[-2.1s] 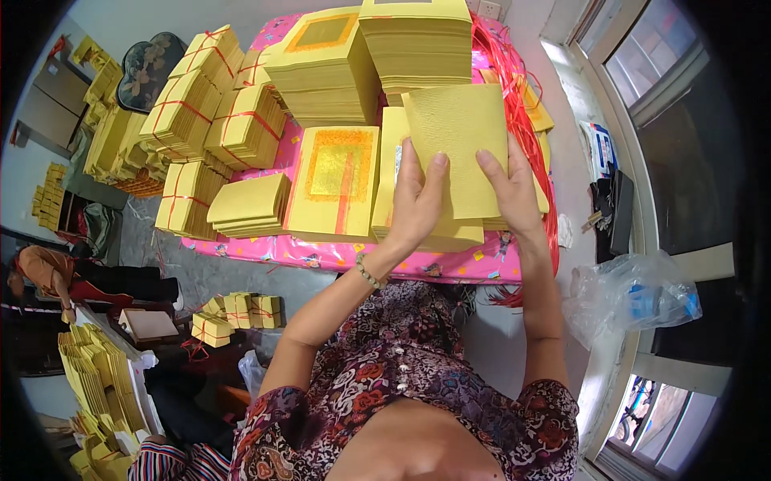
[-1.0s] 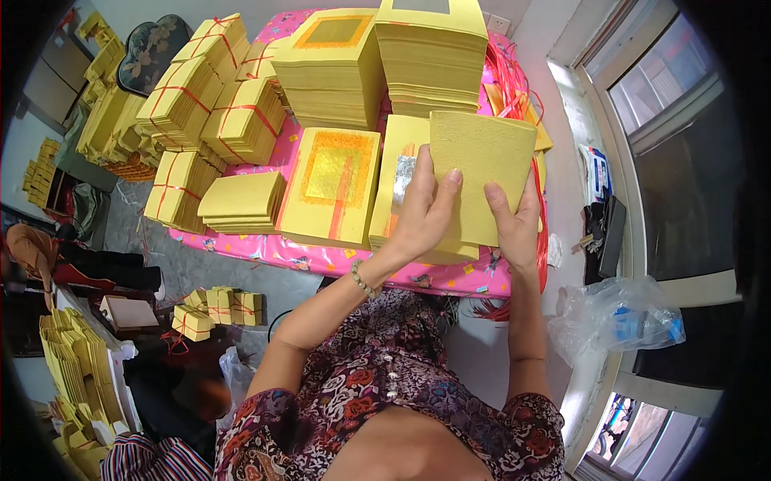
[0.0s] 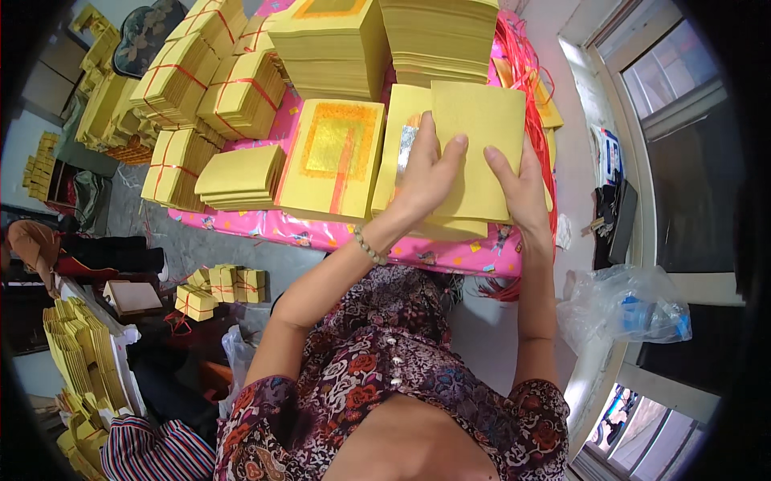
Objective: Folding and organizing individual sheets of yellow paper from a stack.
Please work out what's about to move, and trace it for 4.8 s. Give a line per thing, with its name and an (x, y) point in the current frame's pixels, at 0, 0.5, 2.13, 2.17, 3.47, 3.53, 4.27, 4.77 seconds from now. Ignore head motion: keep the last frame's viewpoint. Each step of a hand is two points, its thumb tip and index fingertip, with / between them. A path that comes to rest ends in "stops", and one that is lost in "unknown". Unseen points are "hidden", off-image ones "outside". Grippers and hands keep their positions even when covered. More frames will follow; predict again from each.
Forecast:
folded bunch of yellow paper sheets: (477, 148) (487, 155) (492, 144) (493, 145) (541, 158) (538, 161) (511, 186) (508, 186)
left hand: (464, 139)/(458, 120) (468, 141)/(464, 117) (473, 117)/(469, 106) (472, 117)/(469, 105) (533, 138)/(519, 121) (531, 141)/(518, 124) (496, 164)/(497, 153) (497, 172)/(496, 151)
right hand: (489, 147)/(493, 123) (517, 136)/(507, 119) (494, 187)/(480, 189) (492, 189)/(479, 190) (570, 167)/(563, 164) (567, 172)/(562, 170) (529, 198)/(531, 199) (507, 197)/(527, 180)

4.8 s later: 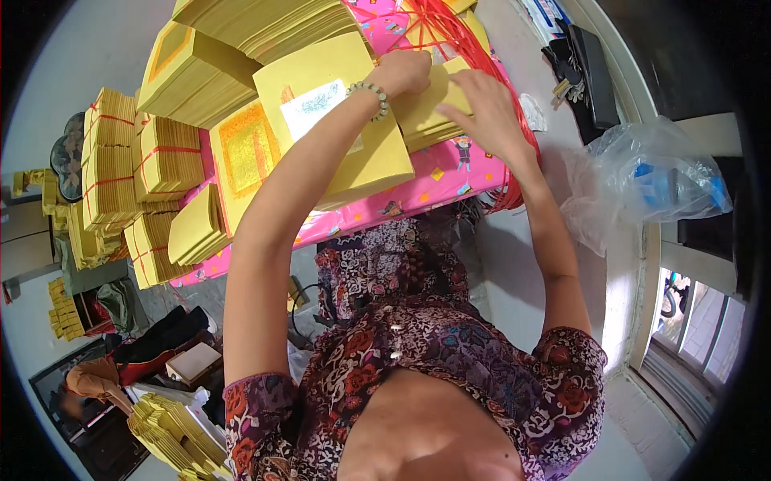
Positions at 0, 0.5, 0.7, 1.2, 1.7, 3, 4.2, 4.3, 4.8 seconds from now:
folded bunch of yellow paper sheets: (434, 96) (433, 99) (429, 102) (417, 105) stops
bunch of yellow silver-foil paper sheets: (325, 115) (325, 115) (325, 115) (325, 115) (325, 115) (322, 117) (327, 92) (332, 89) (339, 79)
left hand: (427, 84)/(416, 65) (416, 90)/(415, 75) (418, 87)/(416, 67) (377, 119)/(384, 94) (326, 207)/(308, 159) (313, 186)/(311, 168) (307, 138)/(303, 122) (313, 125)/(304, 107) (318, 124)/(315, 116)
right hand: (444, 107)/(459, 78) (430, 130)/(437, 90) (428, 129)/(437, 90) (435, 108)/(436, 70) (376, 182)/(372, 154) (372, 169)/(376, 150) (385, 109)/(365, 95) (381, 109)/(363, 90) (368, 117)/(363, 93)

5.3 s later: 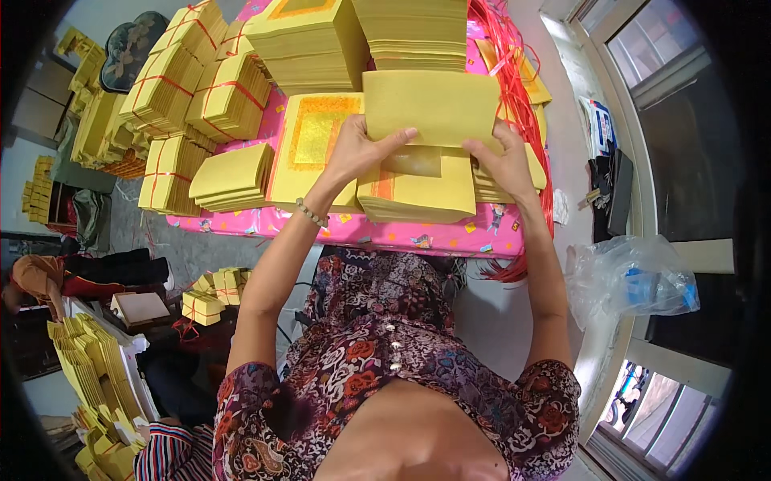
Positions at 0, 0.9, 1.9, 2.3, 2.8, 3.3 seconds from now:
bunch of yellow silver-foil paper sheets: (429, 109) (430, 61) (443, 104) (438, 67) (470, 106) (485, 125)
left hand: (411, 134)/(410, 130) (409, 90)/(382, 58) (422, 77)/(414, 69) (418, 57)/(411, 53) (467, 145)/(461, 133) (428, 119)/(413, 88)
right hand: (466, 145)/(468, 136) (479, 101)/(510, 67) (497, 95)/(508, 69) (518, 104)/(539, 88) (501, 120)/(483, 105) (493, 137)/(497, 109)

